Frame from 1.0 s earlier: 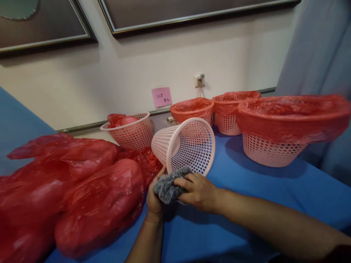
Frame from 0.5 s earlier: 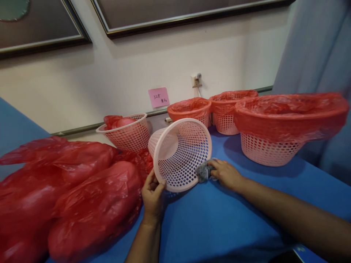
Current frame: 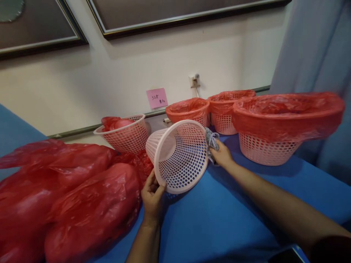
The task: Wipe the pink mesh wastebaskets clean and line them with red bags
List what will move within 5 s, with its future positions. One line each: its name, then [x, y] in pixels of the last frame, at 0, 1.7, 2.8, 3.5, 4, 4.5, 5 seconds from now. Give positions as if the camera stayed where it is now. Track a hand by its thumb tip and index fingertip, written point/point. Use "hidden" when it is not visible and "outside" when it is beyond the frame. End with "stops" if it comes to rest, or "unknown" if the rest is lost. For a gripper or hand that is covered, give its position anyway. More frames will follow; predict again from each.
pink mesh wastebasket: [178, 156] hidden [182, 156] [184, 157] [188, 154] [190, 155] [191, 154]
gray cleaning cloth: [212, 144] [162, 195] [220, 149] [187, 118] [175, 204] [205, 164] [183, 148]
right hand: [212, 149]/[212, 141] [175, 206]/[178, 206] [218, 151]/[218, 144] [195, 133]/[183, 122] [190, 213]/[190, 212] [213, 169]/[208, 168] [187, 156]/[179, 145]

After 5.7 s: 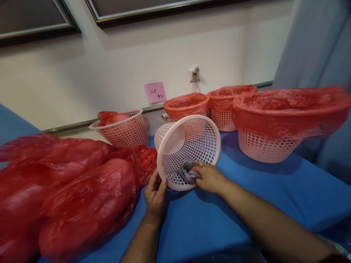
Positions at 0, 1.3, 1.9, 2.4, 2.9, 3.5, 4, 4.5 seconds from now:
pink mesh wastebasket: [188, 151] [185, 150] [182, 143] [181, 150] [182, 149] [166, 142] [181, 149] [189, 150]
gray cleaning cloth: [189, 172] [217, 129] [176, 176] [206, 126] [199, 191] [213, 154] [215, 153] [219, 158]
left hand: [166, 177]/[161, 166] [168, 175]/[161, 167] [161, 176]/[163, 167] [174, 178]/[166, 166] [170, 176]/[163, 167] [148, 169]/[136, 162] [141, 142]/[140, 146] [154, 185]/[150, 178]
right hand: [199, 177]/[190, 171] [218, 145]/[218, 131] [177, 191]/[172, 175] [204, 131]/[204, 122] [202, 186]/[192, 177] [215, 156]/[218, 143] [217, 158]/[217, 150] [223, 160]/[218, 161]

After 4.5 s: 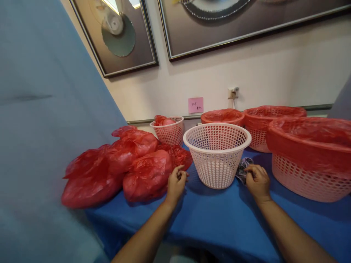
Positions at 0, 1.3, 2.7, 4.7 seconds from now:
red plastic bag: [180, 158] [179, 161] [184, 185] [203, 188]
left hand: [188, 171]/[185, 166] [178, 180]/[178, 178] [171, 176]/[174, 174] [152, 177]/[151, 171]
right hand: [248, 173]/[243, 172] [182, 176]/[181, 170] [207, 221]/[196, 220] [259, 174]/[255, 174]

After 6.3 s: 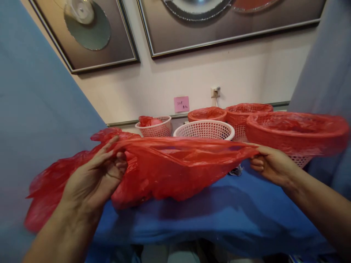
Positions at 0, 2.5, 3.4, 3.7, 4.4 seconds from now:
red plastic bag: [178, 167] [207, 118] [204, 124] stops
left hand: [118, 149]/[116, 145] [175, 125]/[179, 118] [180, 140]/[177, 124] [186, 122]/[187, 118] [189, 140]/[190, 139]
right hand: [248, 152]/[246, 149] [250, 96]/[246, 97] [231, 125]/[230, 109] [214, 131]/[211, 121] [231, 133]/[220, 130]

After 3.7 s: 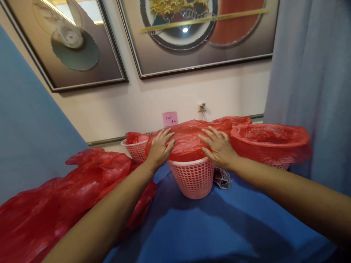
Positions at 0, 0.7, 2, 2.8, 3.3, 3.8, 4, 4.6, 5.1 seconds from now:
red plastic bag: [188, 142] [190, 141] [186, 142] [190, 149] [190, 147] [188, 145] [190, 144] [191, 149] [189, 149]
left hand: [174, 140]/[176, 136] [177, 159]/[179, 156] [200, 150]/[191, 157] [183, 173]/[186, 171] [171, 170]/[177, 163] [187, 173]/[182, 169] [186, 171]/[183, 165] [180, 173]/[179, 160] [168, 160]/[171, 154]
right hand: [202, 147]/[198, 137] [218, 148]/[207, 145] [214, 152]/[211, 153] [217, 165]/[211, 160] [203, 166]/[198, 159] [207, 163]/[211, 158] [202, 166]/[199, 156] [219, 158]/[208, 148] [204, 168]/[199, 167]

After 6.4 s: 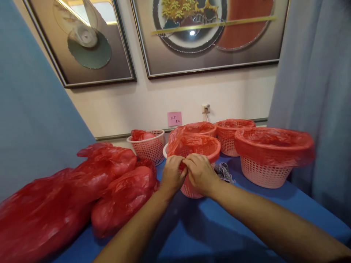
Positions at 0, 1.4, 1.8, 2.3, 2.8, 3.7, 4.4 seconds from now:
left hand: [186, 165]/[186, 162] [171, 162]/[169, 166] [172, 167]/[170, 166] [166, 165]/[166, 162] [163, 161]/[160, 161] [168, 163]/[163, 159] [166, 157]/[167, 162]
right hand: [191, 169]/[183, 163] [208, 162]/[209, 165] [207, 163]/[208, 165] [207, 164]/[208, 165] [207, 165]/[208, 166] [188, 168]/[195, 168] [194, 172]/[205, 169]

